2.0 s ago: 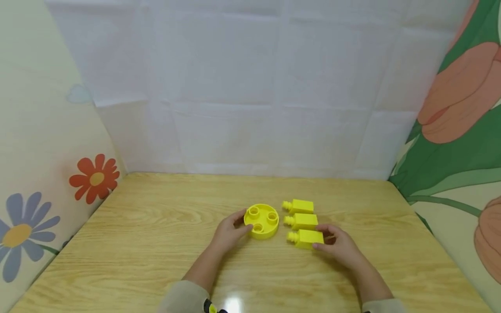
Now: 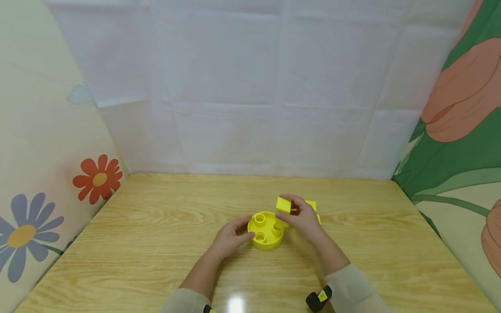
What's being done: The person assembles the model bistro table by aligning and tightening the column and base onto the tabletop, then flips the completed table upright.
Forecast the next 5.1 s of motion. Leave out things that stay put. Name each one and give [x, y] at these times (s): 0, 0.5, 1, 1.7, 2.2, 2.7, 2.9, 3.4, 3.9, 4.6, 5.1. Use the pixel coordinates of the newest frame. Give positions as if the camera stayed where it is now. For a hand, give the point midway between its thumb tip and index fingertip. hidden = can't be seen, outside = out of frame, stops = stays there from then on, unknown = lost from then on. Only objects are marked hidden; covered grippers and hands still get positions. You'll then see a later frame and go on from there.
yellow square leg with threaded end: [283, 213] [278, 216] [276, 218] [277, 217] [279, 216] [281, 216] [281, 218] [283, 219] [283, 220] [280, 223] [279, 224]
right hand: [262, 203] [257, 206] [257, 207] [259, 204] [265, 204] [267, 204] [267, 206] [271, 208] [274, 214] [262, 217] [267, 216]

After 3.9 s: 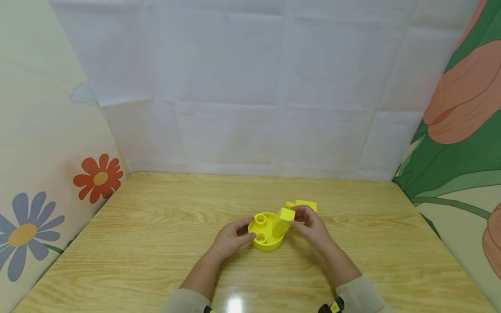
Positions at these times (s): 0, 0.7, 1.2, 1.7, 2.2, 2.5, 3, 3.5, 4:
right hand: [274, 215] [263, 217] [267, 217] [258, 215] [257, 211] [259, 211] [257, 208] [260, 206] [267, 208]

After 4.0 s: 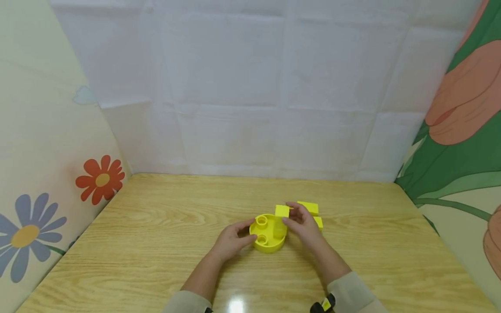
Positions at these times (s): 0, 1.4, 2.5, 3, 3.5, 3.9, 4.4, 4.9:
round yellow tabletop with three sockets: [268, 233] hidden [268, 233] [266, 230] [269, 233] [263, 227] [261, 224] [260, 225]
yellow square leg with threaded end: [281, 220] [285, 223] [285, 223] [283, 223] [283, 223] [283, 221] [268, 224] [259, 226]
yellow square leg with threaded end: [318, 222] [318, 222] [318, 222] [318, 222] [308, 225] stops
right hand: [268, 209] [273, 214] [271, 215] [274, 216] [299, 213] [297, 218] [296, 222] [294, 221]

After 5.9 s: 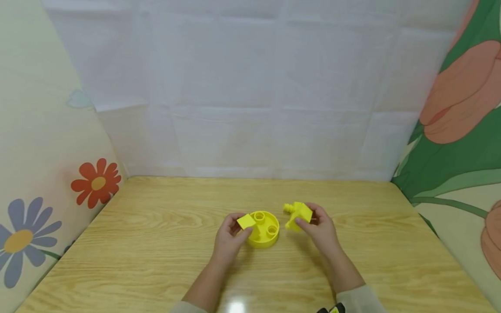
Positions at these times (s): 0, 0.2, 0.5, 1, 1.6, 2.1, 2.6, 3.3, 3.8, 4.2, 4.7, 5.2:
yellow square leg with threaded end: [300, 217] [295, 218] [289, 218] [278, 220] [275, 223] [273, 223] [273, 223] [275, 223] [276, 223] [279, 222] [281, 223] [281, 226]
right hand: [282, 209] [276, 209] [269, 209] [257, 211] [253, 215] [255, 215] [255, 213] [256, 212] [264, 212] [265, 212] [266, 215] [270, 219]

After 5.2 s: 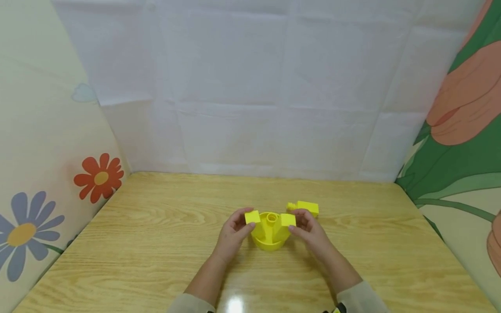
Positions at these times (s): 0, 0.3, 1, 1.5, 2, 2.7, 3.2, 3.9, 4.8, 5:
yellow square leg with threaded end: [285, 225] [285, 228] [283, 229] [280, 230] [276, 228] [275, 226] [275, 224] [279, 223] [283, 225] [285, 225]
right hand: [273, 218] [276, 221] [266, 224] [269, 224] [258, 221] [261, 218] [258, 215] [265, 214] [268, 216] [269, 217]

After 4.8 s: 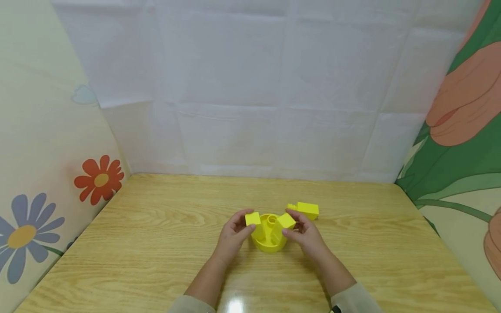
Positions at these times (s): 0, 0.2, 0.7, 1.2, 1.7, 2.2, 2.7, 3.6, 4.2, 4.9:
left hand: [238, 216] [238, 216] [238, 216] [238, 216] [238, 216] [238, 216] [239, 216] [234, 207] [239, 221] [262, 224]
right hand: [268, 218] [269, 218] [271, 223] [267, 223] [267, 221] [265, 222] [266, 222] [265, 221] [300, 207] [294, 206]

